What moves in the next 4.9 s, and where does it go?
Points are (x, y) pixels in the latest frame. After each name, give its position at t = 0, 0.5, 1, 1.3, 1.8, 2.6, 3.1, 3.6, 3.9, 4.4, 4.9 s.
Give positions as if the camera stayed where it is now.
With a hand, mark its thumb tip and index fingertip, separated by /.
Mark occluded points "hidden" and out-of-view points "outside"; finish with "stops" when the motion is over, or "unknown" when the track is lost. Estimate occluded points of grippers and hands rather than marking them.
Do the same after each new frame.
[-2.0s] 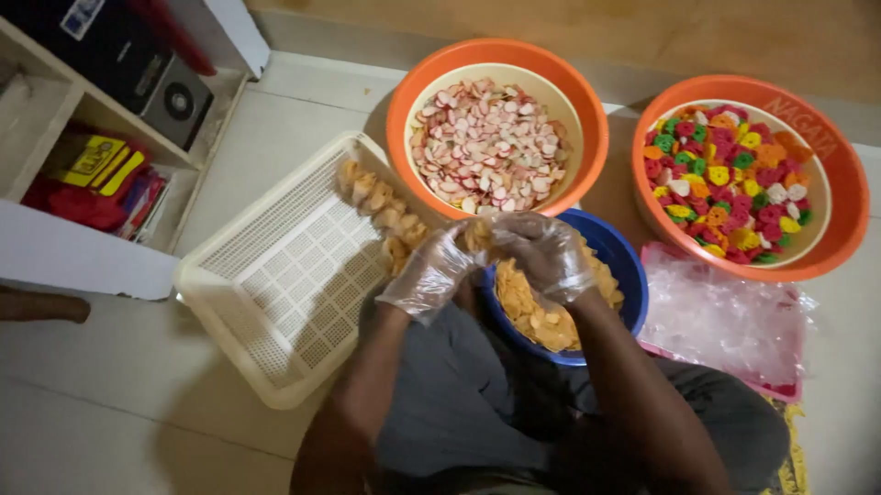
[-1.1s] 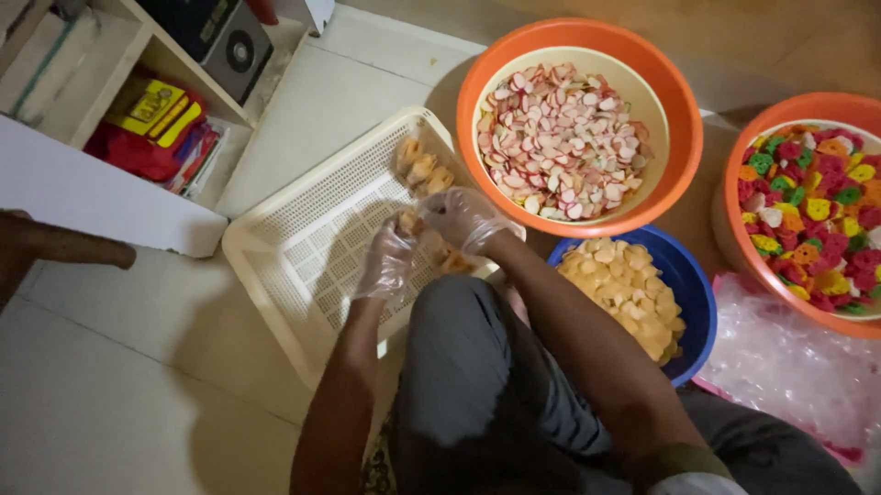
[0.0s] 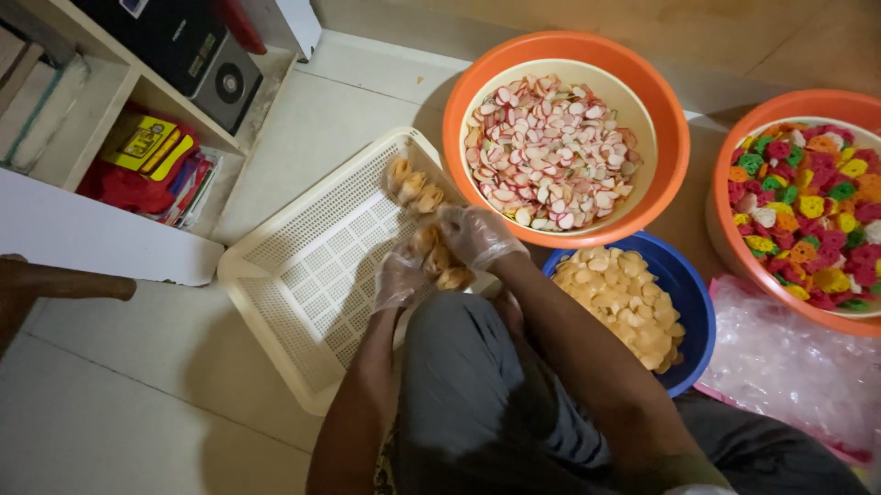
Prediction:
small clear plastic bag: hidden hidden hidden hidden hidden (753, 289) (699, 287) (686, 310) (693, 305) (686, 301) (701, 304)
left hand: (426, 253)/(417, 238) (399, 236)/(389, 225) (621, 246)/(613, 230) (671, 297)/(668, 285) (660, 320)/(656, 307) (709, 348)/(717, 330) (646, 299)/(658, 277) (656, 291)/(652, 295) (655, 274)/(655, 283) (649, 295)/(642, 283) (637, 267)/(642, 271)
right hand: (442, 224)/(446, 221) (518, 241)/(521, 231) (705, 309)/(701, 297) (872, 369)/(875, 358) (836, 369)/outside (724, 336)/(744, 338) (716, 324)/(734, 314) (740, 314)/(739, 301) (749, 315)/(747, 306) (748, 317)/(748, 307) (779, 320)/(775, 310)

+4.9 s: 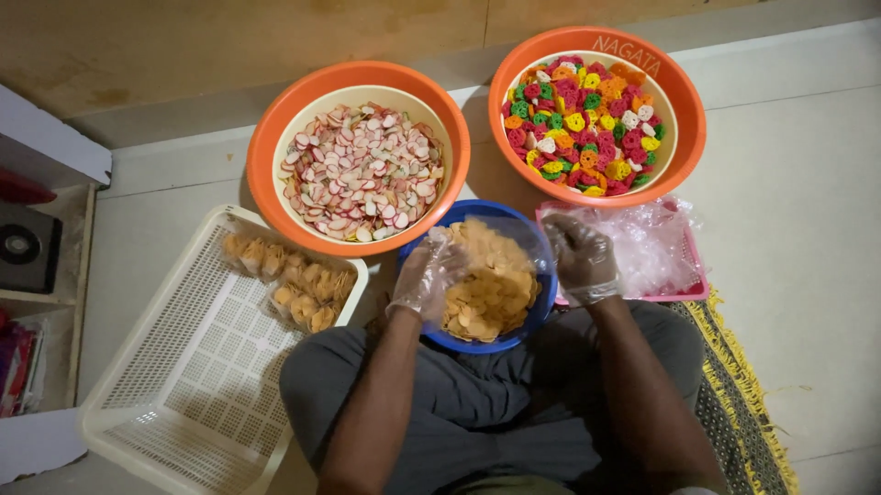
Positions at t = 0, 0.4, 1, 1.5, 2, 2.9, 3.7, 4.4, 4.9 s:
small clear plastic bag: (496, 243) (478, 251) (467, 248) (435, 237) (437, 236) (448, 238) (463, 242) (460, 247) (460, 254)
left hand: (435, 238)/(446, 239) (441, 240)/(443, 245) (447, 224)/(447, 229) (422, 232)/(423, 236) (420, 234)/(422, 238) (420, 240)/(425, 246) (429, 239)/(430, 246) (440, 236)/(436, 240) (456, 241)/(443, 242)
right hand: (549, 228)/(545, 221) (505, 259)/(512, 205) (511, 215)/(505, 207) (441, 261)/(456, 240) (441, 280)/(452, 265) (477, 275)/(476, 251) (485, 215)/(492, 192) (475, 229)/(487, 213) (472, 236)/(466, 200)

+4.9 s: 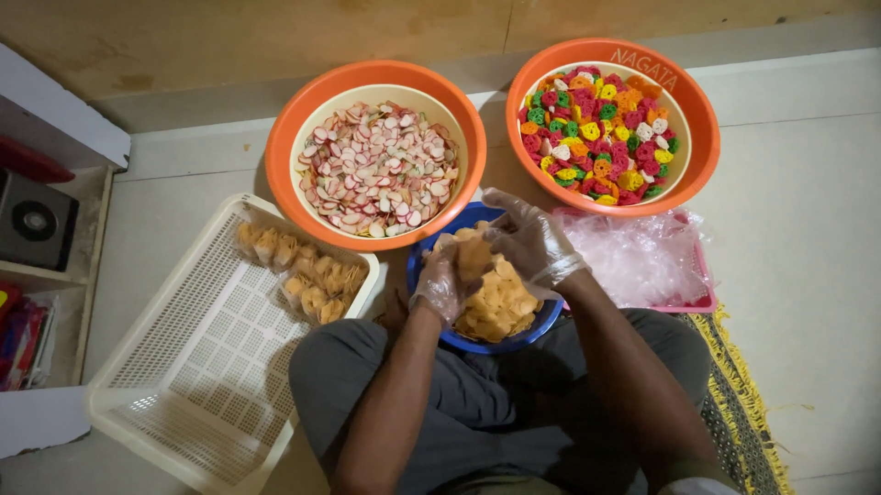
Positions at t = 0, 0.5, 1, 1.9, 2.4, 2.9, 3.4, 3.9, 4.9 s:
small clear plastic bag: (474, 253) (470, 253) (418, 228) (406, 237) (426, 240) (443, 246) (465, 254) (468, 258) (458, 255)
left hand: (470, 240)/(455, 241) (453, 223)/(459, 242) (400, 212)/(413, 221) (389, 217)/(400, 230) (408, 226)/(416, 232) (421, 234)/(422, 238) (447, 242)/(440, 244) (454, 245)/(446, 246) (446, 249)/(454, 251)
right hand: (487, 236)/(482, 200) (490, 251)/(478, 200) (468, 236)/(471, 226) (426, 280)/(430, 264) (447, 291)/(452, 283) (499, 253)/(495, 237) (503, 248)/(499, 240) (501, 250)/(494, 237) (495, 226)/(498, 201)

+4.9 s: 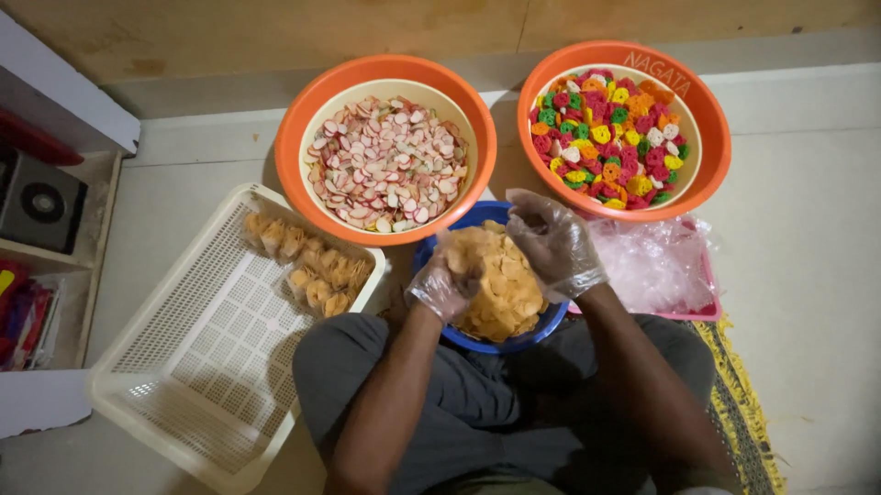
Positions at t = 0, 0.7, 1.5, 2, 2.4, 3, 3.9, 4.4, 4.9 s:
small clear plastic bag: (464, 253) (461, 244) (455, 245) (454, 246) (457, 250) (468, 251) (470, 257) (456, 248) (444, 247)
left hand: (452, 247)/(460, 249) (454, 223)/(460, 228) (434, 225)/(447, 232) (426, 222)/(446, 231) (430, 221)/(450, 230) (442, 234)/(452, 238) (458, 232)/(446, 253) (437, 226)/(450, 233) (429, 231)/(445, 236)
right hand: (505, 225)/(509, 200) (457, 325)/(473, 294) (469, 307)/(467, 299) (494, 299)/(486, 285) (498, 246)/(500, 248) (497, 226)/(499, 226) (480, 255)/(479, 243) (513, 212)/(507, 210) (444, 294)/(457, 279)

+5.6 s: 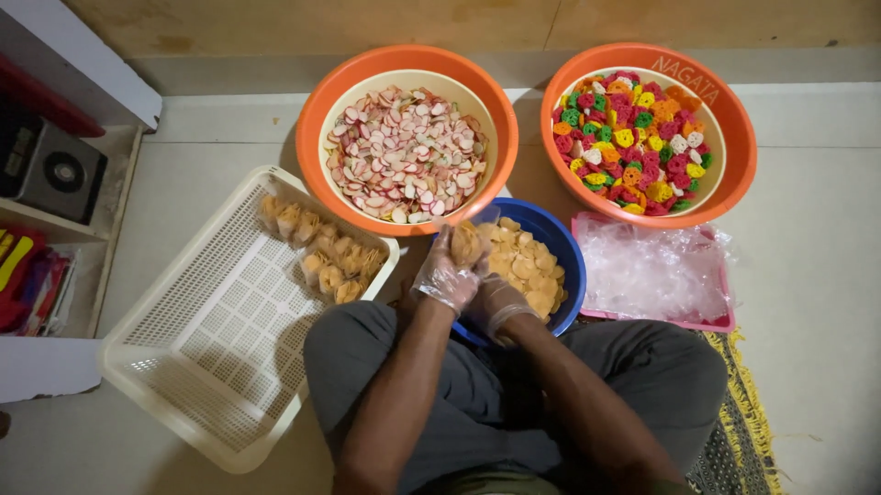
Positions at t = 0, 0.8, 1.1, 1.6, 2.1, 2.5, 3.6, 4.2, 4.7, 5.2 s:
small clear plastic bag: (468, 242) (469, 241) (468, 243) (468, 243) (472, 242) (487, 247) stops
left hand: (454, 227)/(469, 230) (446, 223)/(462, 230) (442, 224)/(457, 229) (445, 222)/(455, 230) (464, 223)/(451, 225) (468, 224)/(465, 232) (464, 228)/(496, 233) (488, 234)/(497, 236) (453, 239)/(486, 231) (481, 225)/(495, 227)
right hand: (461, 296)/(480, 292) (480, 296)/(491, 275) (492, 289)/(493, 273) (499, 281)/(499, 267) (518, 261)/(522, 241) (527, 232)/(526, 210) (491, 252)/(495, 203) (498, 249)/(494, 202) (498, 256)/(490, 204) (512, 245)/(496, 222)

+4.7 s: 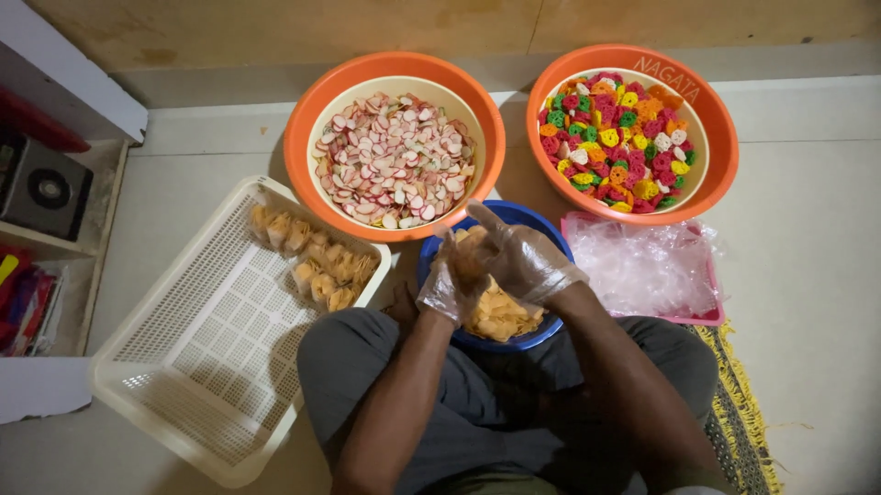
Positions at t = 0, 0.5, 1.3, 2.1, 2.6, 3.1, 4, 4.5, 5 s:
small clear plastic bag: (472, 253) (473, 253) (462, 242) (449, 243) (452, 243) (452, 245) (458, 245) (470, 251) (473, 253)
left hand: (442, 244)/(475, 234) (469, 229)/(483, 231) (445, 224)/(449, 236) (430, 226)/(441, 234) (436, 226)/(440, 238) (437, 226)/(441, 236) (445, 227)/(447, 235) (456, 233)/(456, 236) (466, 229)/(454, 241)
right hand: (487, 259)/(477, 208) (500, 248)/(483, 226) (499, 241)/(507, 225) (452, 296)/(462, 291) (454, 313)/(459, 304) (474, 323)/(479, 314) (510, 256)/(516, 242) (516, 225)/(512, 207) (494, 239)/(490, 230)

